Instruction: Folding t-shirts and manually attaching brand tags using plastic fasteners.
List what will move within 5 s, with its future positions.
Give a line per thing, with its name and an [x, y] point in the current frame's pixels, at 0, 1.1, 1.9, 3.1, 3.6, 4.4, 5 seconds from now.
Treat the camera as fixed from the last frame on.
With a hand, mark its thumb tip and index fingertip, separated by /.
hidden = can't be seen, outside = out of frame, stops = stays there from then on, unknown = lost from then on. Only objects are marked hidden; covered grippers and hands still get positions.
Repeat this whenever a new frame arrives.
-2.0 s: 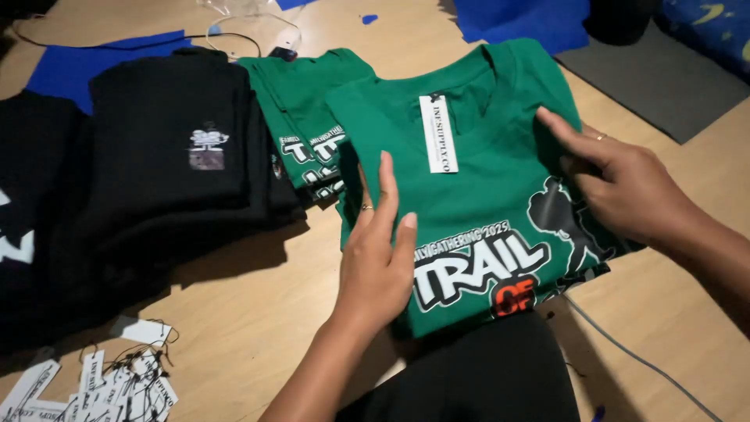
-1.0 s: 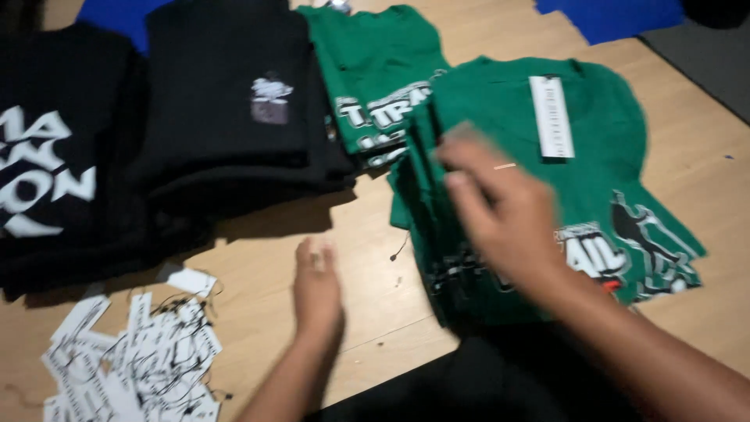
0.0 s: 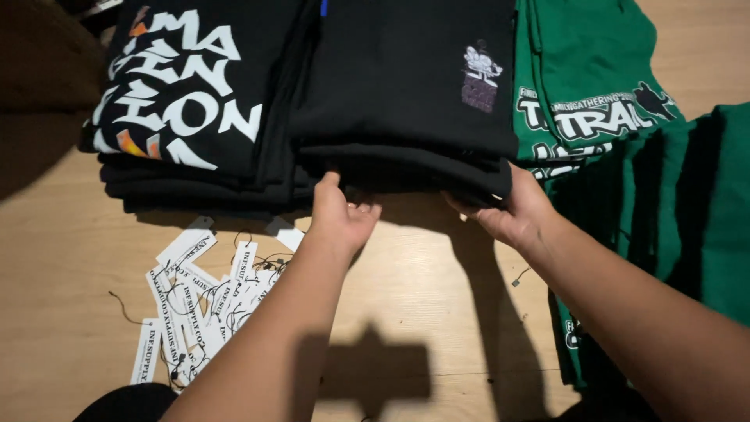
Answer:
stack of black t-shirts with small cartoon print: [408, 88] [422, 137] [429, 364] [442, 399] [451, 381] [428, 315] [420, 380]
left hand: [334, 169]/[355, 183] [358, 259]/[353, 236] outside outside outside [369, 339]/[362, 319] outside/[274, 420]
right hand: [488, 148]/[466, 157] [491, 234]/[470, 235] outside [463, 417]/[487, 321] [462, 412]/[472, 316] [455, 371]/[450, 299] outside/[434, 392]

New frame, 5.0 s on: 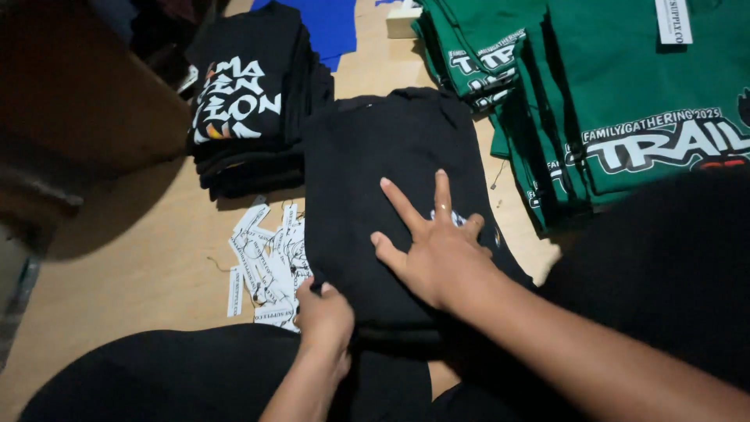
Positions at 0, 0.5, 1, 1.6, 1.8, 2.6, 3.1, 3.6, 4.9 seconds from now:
stack of black t-shirts with small cartoon print: [398, 217] [397, 224] [396, 222] [391, 225] [391, 225] [391, 225] [391, 225] [395, 226] [404, 238]
left hand: [329, 283]/[318, 285] [357, 303]/[342, 301] [379, 168]/[367, 135] [373, 195]/[353, 157] [371, 177]/[358, 141] [368, 149]/[369, 118] [351, 177]/[341, 145] [326, 188]/[303, 197] [371, 148]/[370, 132]
right hand: [370, 230]/[382, 174] [396, 251]/[400, 199] [387, 165]/[379, 129] [386, 179]/[381, 138] [372, 161]/[369, 130] [373, 146]/[366, 115] [361, 161]/[360, 131] [420, 143]/[446, 124] [393, 138]/[387, 122]

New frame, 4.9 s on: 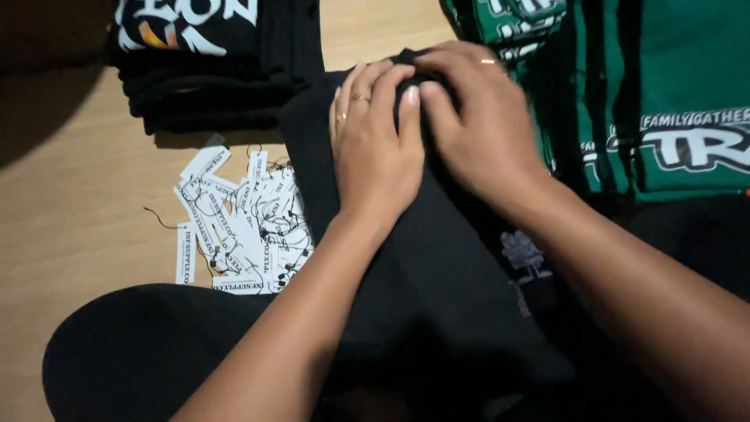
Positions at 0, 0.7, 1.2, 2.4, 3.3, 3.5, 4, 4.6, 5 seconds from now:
stack of black t-shirts with small cartoon print: [434, 223] [426, 219] [417, 227] [410, 220] [430, 229] [430, 229] [430, 229] [430, 229] [429, 222]
white brand tag with black fastener: hidden hidden hidden [260, 206] [401, 187] [391, 192] [382, 195] [334, 237] [334, 235]
left hand: [407, 96]/[405, 71] [383, 77]/[383, 76] [303, 125]/[311, 118] [265, 199]/[267, 209] [437, 84]/[435, 97] [410, 111]/[401, 128] [232, 85]/[247, 120] [300, 92]/[314, 92] [372, 63]/[369, 67]
right hand: [438, 84]/[428, 59] [397, 82]/[395, 77] [390, 65]/[400, 80] [394, 88]/[402, 86] [424, 110]/[413, 79] [408, 124]/[408, 113] [398, 140]/[391, 125] [396, 96]/[385, 85] [395, 84]/[395, 73]

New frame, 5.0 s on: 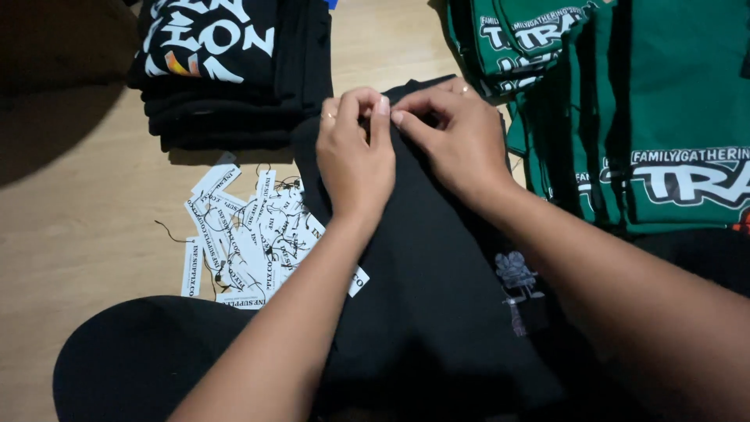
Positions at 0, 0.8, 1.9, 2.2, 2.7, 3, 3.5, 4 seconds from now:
left hand: [379, 97]/[376, 100] [381, 107]/[378, 112] [382, 108]/[384, 109] [377, 114]/[379, 115] stops

